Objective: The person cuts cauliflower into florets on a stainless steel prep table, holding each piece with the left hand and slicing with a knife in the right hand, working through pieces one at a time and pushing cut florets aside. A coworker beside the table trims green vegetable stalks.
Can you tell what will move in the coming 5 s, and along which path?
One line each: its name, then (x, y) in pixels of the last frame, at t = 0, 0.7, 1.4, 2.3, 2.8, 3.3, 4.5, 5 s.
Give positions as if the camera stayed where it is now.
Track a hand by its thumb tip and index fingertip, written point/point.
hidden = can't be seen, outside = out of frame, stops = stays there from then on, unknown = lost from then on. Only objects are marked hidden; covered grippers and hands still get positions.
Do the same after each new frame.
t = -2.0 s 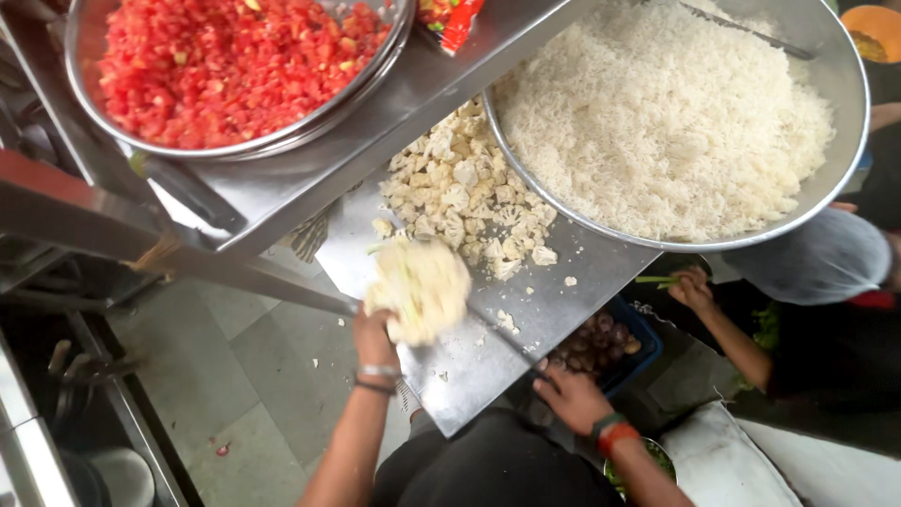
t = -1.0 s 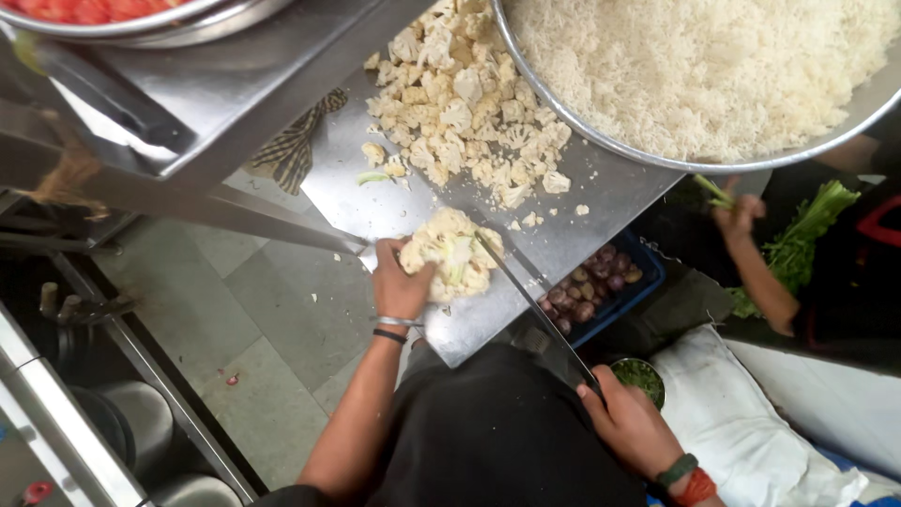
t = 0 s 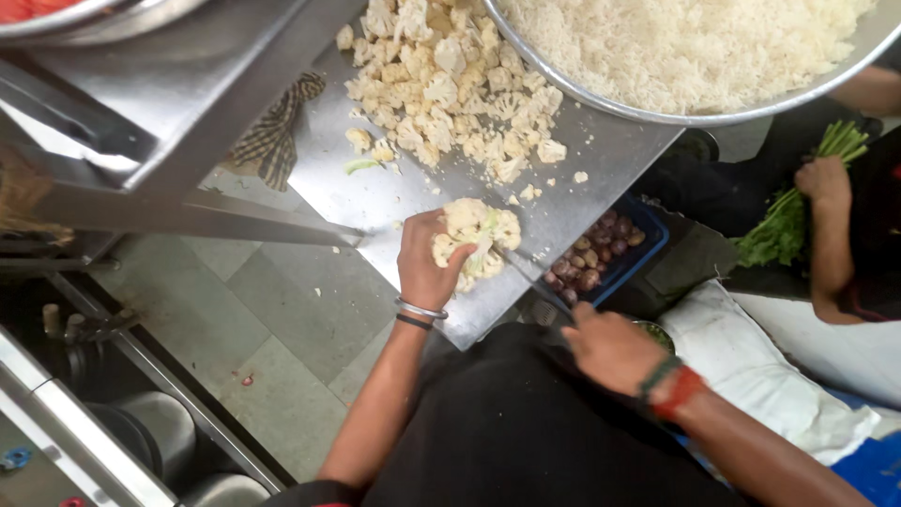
long black-handled kitchen knife: (542, 289) (515, 250) (524, 279) (515, 242) (513, 241) (525, 239) (513, 245) (524, 247)
cauliflower head: (474, 239) (451, 235) (463, 240) (465, 241) (464, 242) (464, 243) (464, 243) (473, 242)
left hand: (471, 249)/(441, 231) (446, 232)/(432, 210) (475, 258)/(438, 237) (474, 257)/(440, 236) (437, 212)/(427, 211) (435, 223)/(429, 218) (315, 388)/(291, 382) (464, 267)/(462, 223)
right hand: (564, 331)/(586, 331) (551, 317)/(565, 312) (574, 352)/(593, 346) (563, 313)/(576, 304) (552, 318)/(566, 318) (555, 315)/(572, 320) (552, 318)/(563, 311) (563, 318)/(580, 312)

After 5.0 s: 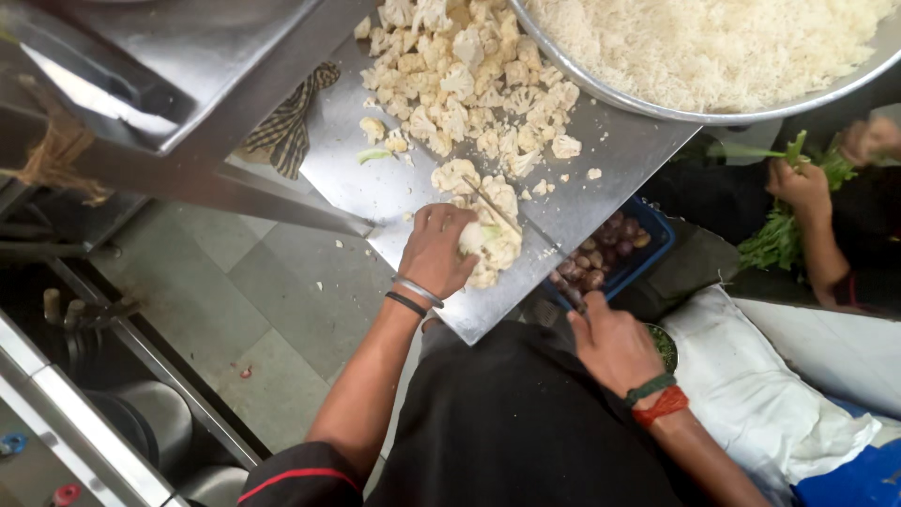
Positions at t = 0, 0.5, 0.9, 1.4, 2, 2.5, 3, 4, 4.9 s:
long black-handled kitchen knife: (535, 242) (528, 231) (529, 260) (523, 254) (539, 191) (530, 223) (526, 166) (479, 193) (473, 192)
cauliflower head: (483, 237) (481, 220) (481, 219) (486, 221) (479, 219) (476, 218) (480, 218) (467, 220) (453, 218)
left hand: (475, 261)/(474, 216) (480, 235)/(458, 209) (485, 238)/(467, 202) (481, 231)/(469, 206) (481, 236)/(461, 201) (474, 234)/(456, 202) (478, 241)/(460, 210) (483, 232)/(454, 215) (447, 242)/(439, 224)
right hand: (573, 315)/(590, 309) (559, 303)/(571, 297) (567, 331)/(584, 328) (549, 302)/(564, 298) (581, 276)/(586, 274) (585, 283)/(598, 273) (545, 247)/(570, 243) (505, 261)/(519, 263) (510, 252)/(526, 256)

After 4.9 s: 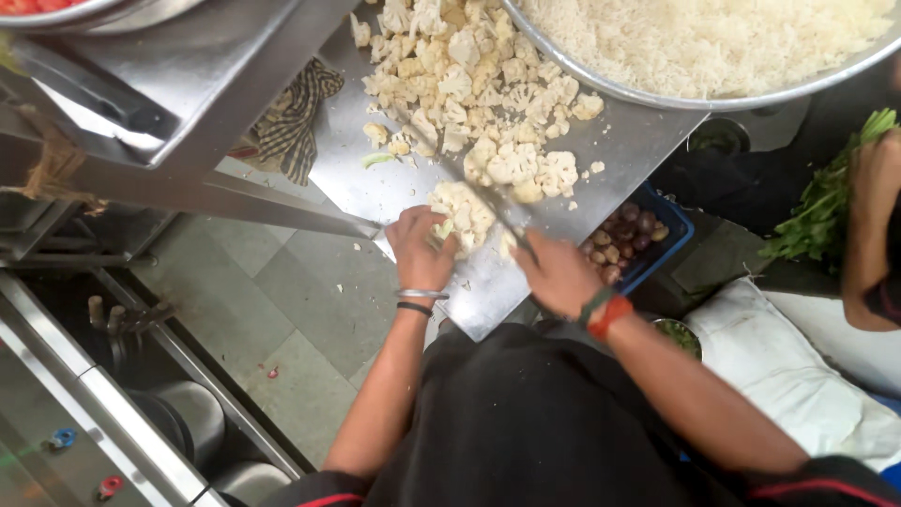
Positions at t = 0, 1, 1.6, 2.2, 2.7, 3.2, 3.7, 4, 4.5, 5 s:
long black-handled kitchen knife: (476, 190) (457, 211) (481, 119) (447, 140) (447, 121) (476, 188) (472, 210) (467, 217) (474, 218) (482, 224)
cauliflower head: (459, 217) (457, 219) (466, 221) (466, 212) (459, 206) (447, 190) (446, 190) (452, 190) (443, 196) (455, 208)
left hand: (453, 241)/(444, 223) (447, 241)/(436, 232) (460, 239)/(455, 227) (455, 234)/(448, 225) (442, 207)/(436, 201) (430, 177)/(428, 190) (451, 206)/(447, 170) (458, 203)/(457, 176) (424, 182)/(411, 181) (448, 220)/(435, 202)
right hand: (514, 248)/(531, 251) (505, 257)/(515, 253) (485, 208)/(505, 191) (471, 208)/(478, 172) (475, 172)/(486, 170) (508, 255)/(525, 261) (492, 257)/(500, 273) (471, 245)/(478, 265) (513, 275)/(530, 273) (538, 278)/(556, 275)

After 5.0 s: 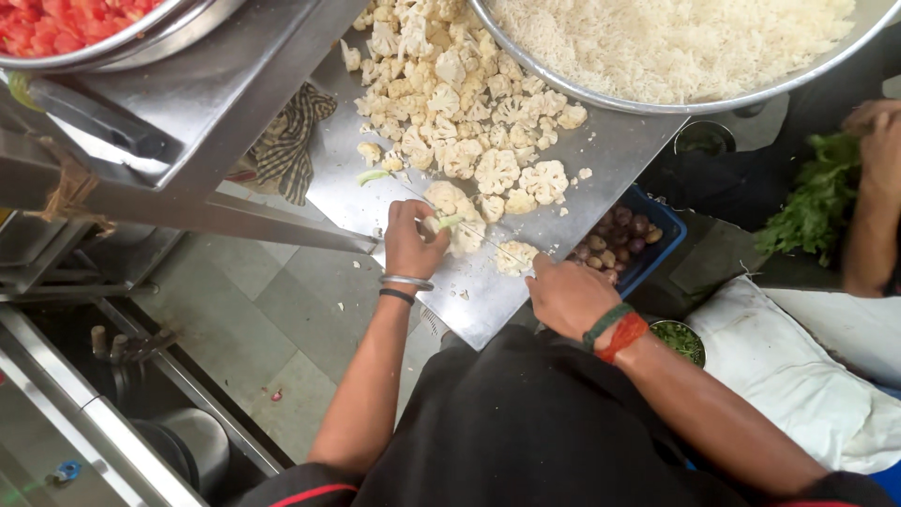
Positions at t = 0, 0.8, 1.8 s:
long black-handled kitchen knife: (476, 234) (466, 228) (477, 207)
cauliflower head: (449, 220) (438, 218) (418, 232)
left hand: (443, 232)/(429, 214) (431, 232)/(414, 221) (415, 240)/(397, 235)
right hand: (534, 284)/(551, 279) (511, 275)/(529, 276) (506, 272)/(516, 280)

